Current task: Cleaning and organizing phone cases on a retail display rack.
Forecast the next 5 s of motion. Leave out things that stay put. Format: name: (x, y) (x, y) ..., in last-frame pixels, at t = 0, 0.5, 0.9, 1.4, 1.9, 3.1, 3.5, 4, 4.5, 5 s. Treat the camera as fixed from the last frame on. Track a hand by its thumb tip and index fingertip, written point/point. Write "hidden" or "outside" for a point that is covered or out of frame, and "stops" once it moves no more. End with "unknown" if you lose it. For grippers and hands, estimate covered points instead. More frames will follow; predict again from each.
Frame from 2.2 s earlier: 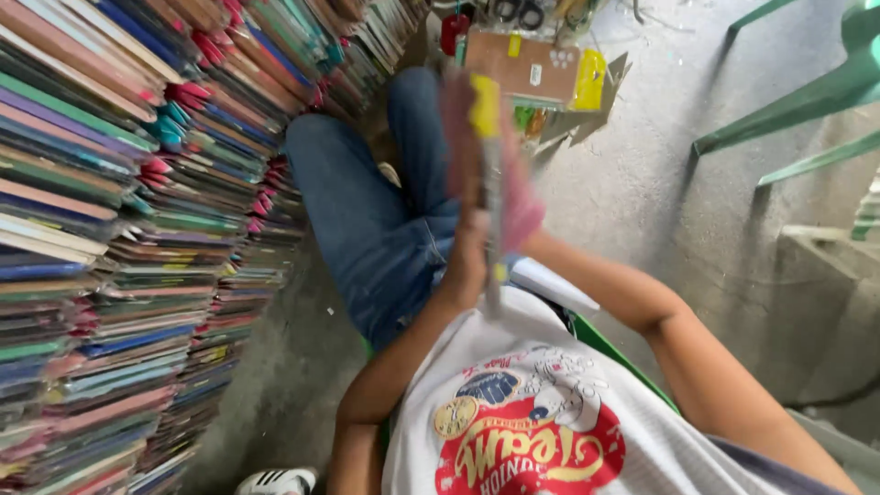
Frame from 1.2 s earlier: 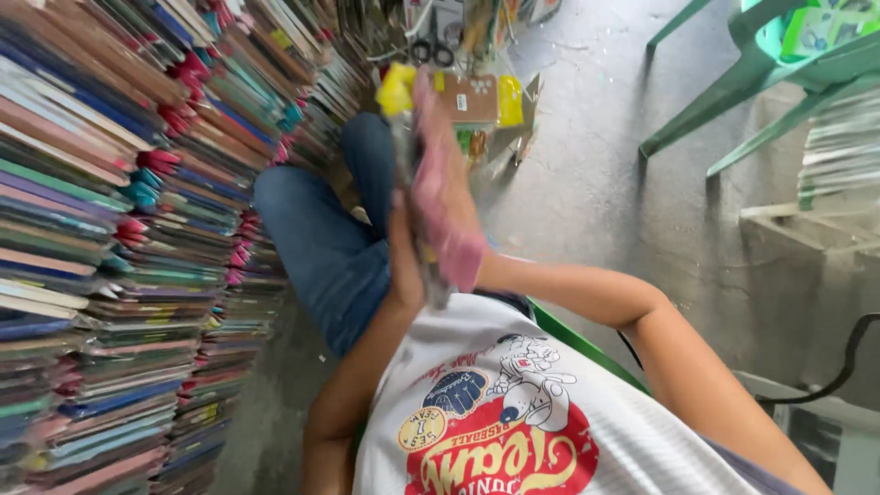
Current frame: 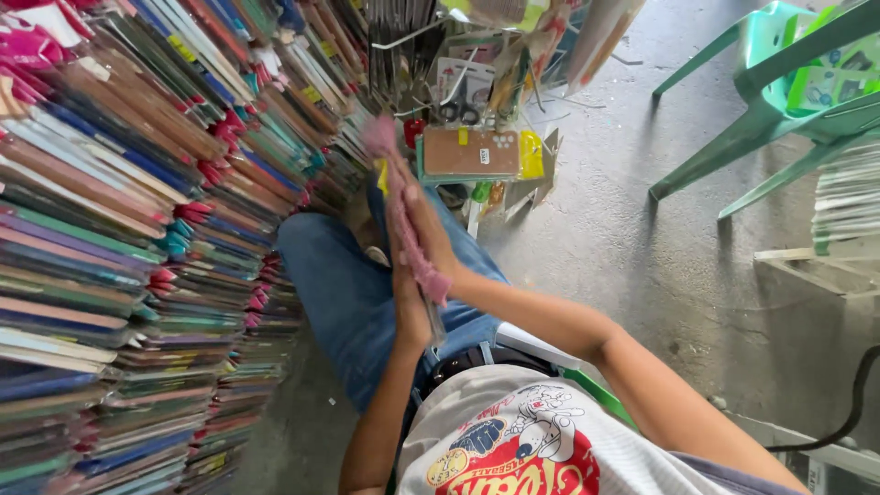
pink cloth: (406, 220) (408, 261) (430, 233) (455, 235) (480, 266) (453, 333) (420, 242) (412, 223) (412, 215) (311, 217)
black phone case in yellow-topped packet: (408, 247) (398, 235) (427, 259) (437, 247) (433, 248) (396, 226) (418, 223) (443, 295) (425, 294) (252, 231)
left hand: (403, 258)/(411, 216) (417, 258)/(400, 224) (410, 265)/(410, 233) (468, 296)/(426, 241) (437, 290)/(413, 252) (410, 259)/(391, 211) (436, 276)/(433, 237) (447, 278)/(429, 243) (387, 271)/(420, 254) (215, 247)/(155, 239)
right hand: (404, 212)/(390, 168) (399, 222)/(401, 175) (414, 205)/(410, 165) (446, 214)/(445, 177) (463, 232)/(465, 201) (426, 271)/(424, 219) (428, 272)/(431, 217) (419, 226)/(415, 219) (401, 163)/(388, 161) (238, 202)/(246, 188)

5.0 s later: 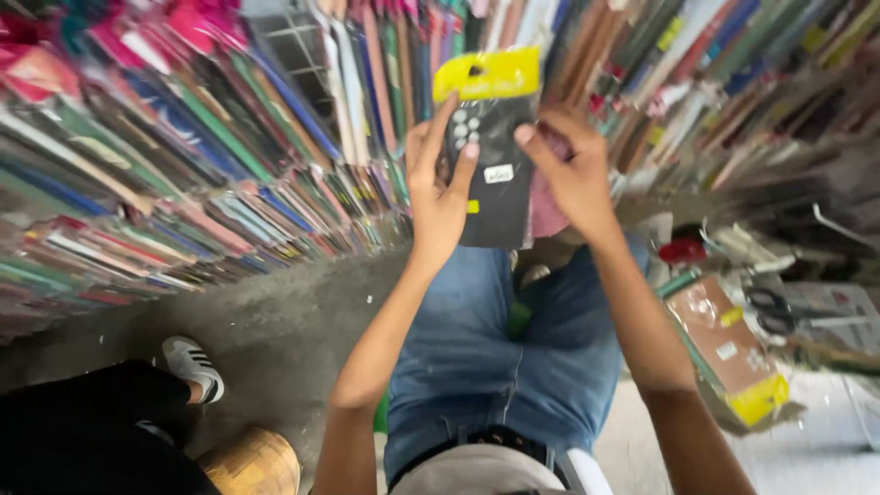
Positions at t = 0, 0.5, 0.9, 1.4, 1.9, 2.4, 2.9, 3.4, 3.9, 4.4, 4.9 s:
pink cloth: (547, 195) (720, 44) (705, 57) (602, 234) (576, 322) (550, 265) (543, 267) (560, 256) (627, 323) (627, 356) (617, 346)
black phone case in yellow-topped packet: (490, 154) outside outside (589, 3) hidden hidden hidden hidden hidden hidden hidden
brown phone case in yellow-topped packet: (726, 346) (726, 346) (726, 346) (726, 346) (726, 346) (726, 346) (726, 346) (726, 346) (726, 346) (704, 310) (676, 314)
left hand: (475, 146)/(454, 102) outside outside (557, 216)/(548, 173) (560, 316)/(562, 303) (519, 242)/(516, 238) (541, 294)/(542, 273) (485, 235)/(480, 211) (613, 354)/(625, 338) (664, 286)/(676, 241) (632, 287)/(641, 261)
right hand: (522, 134)/(533, 129) outside outside (620, 222)/(632, 176) (601, 318)/(599, 278) (596, 300)/(601, 282) (514, 315)/(550, 261) (644, 300)/(649, 301) (621, 342)/(648, 304) (678, 379)/(661, 349) (668, 358)/(655, 336)

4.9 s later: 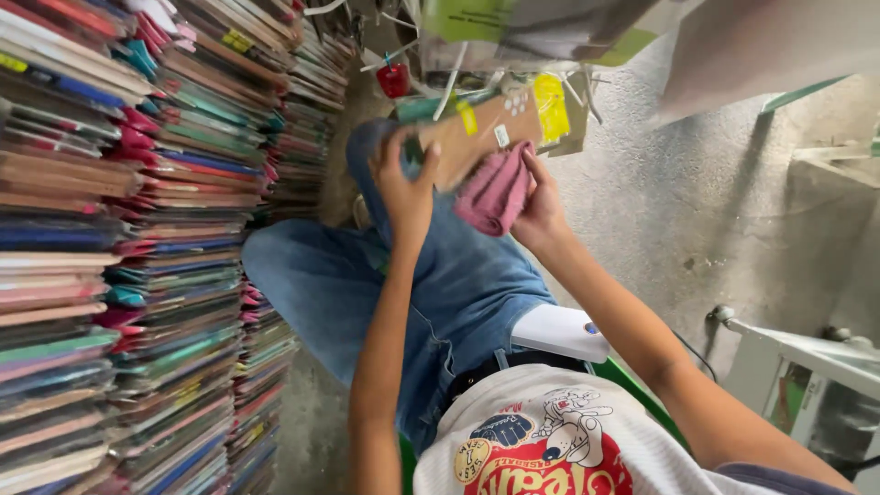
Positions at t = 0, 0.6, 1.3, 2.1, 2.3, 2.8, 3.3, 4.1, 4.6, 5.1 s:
pink cloth: (496, 190) (477, 264) (331, 343) (316, 285) (322, 364) (332, 335) (332, 308) (337, 335) (332, 346) (300, 310)
brown phone case in yellow-topped packet: (484, 129) (430, 251) (298, 311) (369, 299) (326, 326) (316, 350) (308, 361) (321, 320) (249, 381) (260, 380)
left hand: (440, 152)/(417, 131) (420, 252)/(448, 241) (308, 327)/(311, 280) (384, 325)/(386, 295) (347, 350)/(352, 295) (334, 386)/(344, 298) (346, 396)/(341, 306) (325, 346)/(342, 278) (240, 399)/(247, 308) (244, 395)/(234, 318)
right hand: (530, 150)/(507, 148) (460, 235)/(452, 229) (351, 351)/(315, 339) (311, 289)/(291, 253) (344, 351)/(305, 337) (346, 349)/(331, 335) (337, 331)/(330, 299) (335, 326)/(318, 316) (349, 348)/(321, 350) (325, 333)/(301, 328)

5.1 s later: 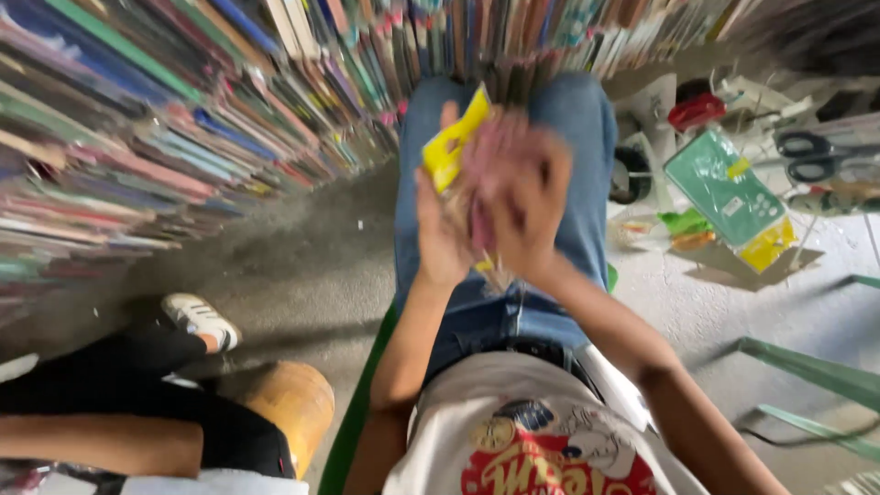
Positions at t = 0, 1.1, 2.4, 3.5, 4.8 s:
pink cloth: (495, 172) (379, 185) (492, 91) (460, 113) (406, 100)
brown phone case in yellow-topped packet: (465, 186) (342, 157) (423, 163) (424, 152) (398, 154)
left hand: (413, 176)/(450, 115) (318, 157)/(341, 125) (420, 122)/(406, 110) (410, 126)/(448, 94) (371, 122)/(389, 90)
right hand: (480, 206)/(482, 184) (392, 200)/(371, 168) (451, 132)/(455, 96) (460, 145)/(449, 99) (402, 128)/(403, 72)

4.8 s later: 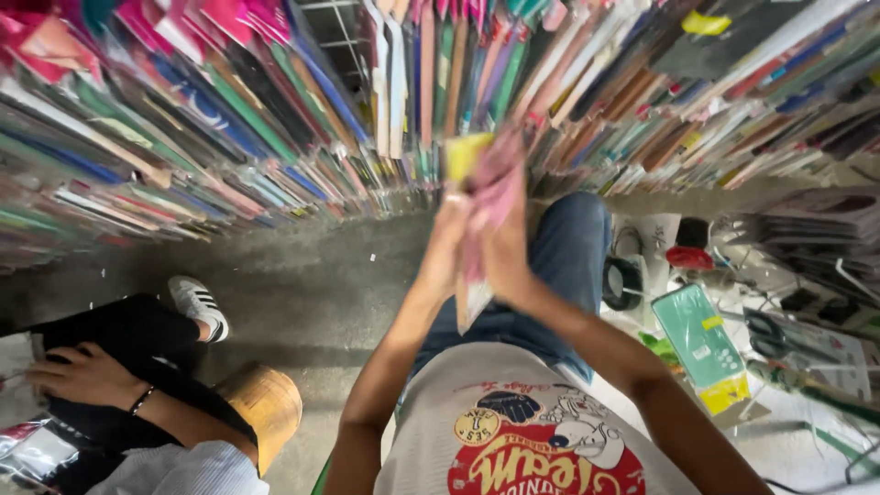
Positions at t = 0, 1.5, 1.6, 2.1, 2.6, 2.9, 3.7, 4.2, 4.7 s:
pink cloth: (495, 193) (552, 178) (515, 210) (542, 201) (502, 253) (556, 193) (475, 258) (575, 220) (789, 66)
brown phone case in yellow-topped packet: (470, 227) (505, 183) (473, 171) (495, 219) (481, 203) (512, 259) (472, 178) (573, 147) outside
left hand: (459, 199)/(474, 174) (490, 211)/(483, 191) (457, 189)/(446, 172) (494, 207)/(516, 153) (485, 197)/(504, 196) (522, 233)/(522, 183) (475, 180)/(479, 164) (552, 150)/(548, 129) outside
right hand: (490, 215)/(495, 169) (530, 185)/(521, 179) (514, 206)/(507, 204) (495, 251)/(532, 198) (503, 254)/(503, 225) (521, 224)/(537, 158) (468, 278)/(497, 218) (572, 208)/(596, 181) (782, 48)/(799, 32)

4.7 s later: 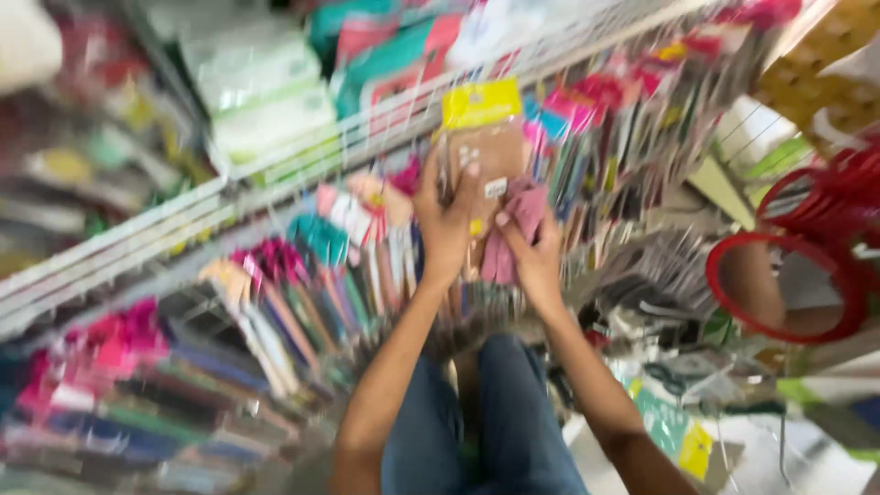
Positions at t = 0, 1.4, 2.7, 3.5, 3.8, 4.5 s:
pink cloth: (514, 227) (348, 373) (346, 350) (411, 394) (436, 411) (605, 460)
brown phone case in yellow-topped packet: (484, 165) (437, 251) stops
green phone case in yellow-topped packet: (671, 426) (671, 426) (671, 426) (671, 426) (671, 426) (571, 395)
left hand: (472, 172)/(450, 140) (314, 343)/(231, 317) (302, 341)/(237, 333) (320, 350)/(316, 320) (391, 372)/(394, 347) (538, 393)/(540, 371)
right hand: (500, 222)/(509, 206) (340, 356)/(328, 350) (330, 324)/(334, 322) (333, 342)/(330, 333) (420, 379)/(419, 366) (606, 450)/(634, 443)

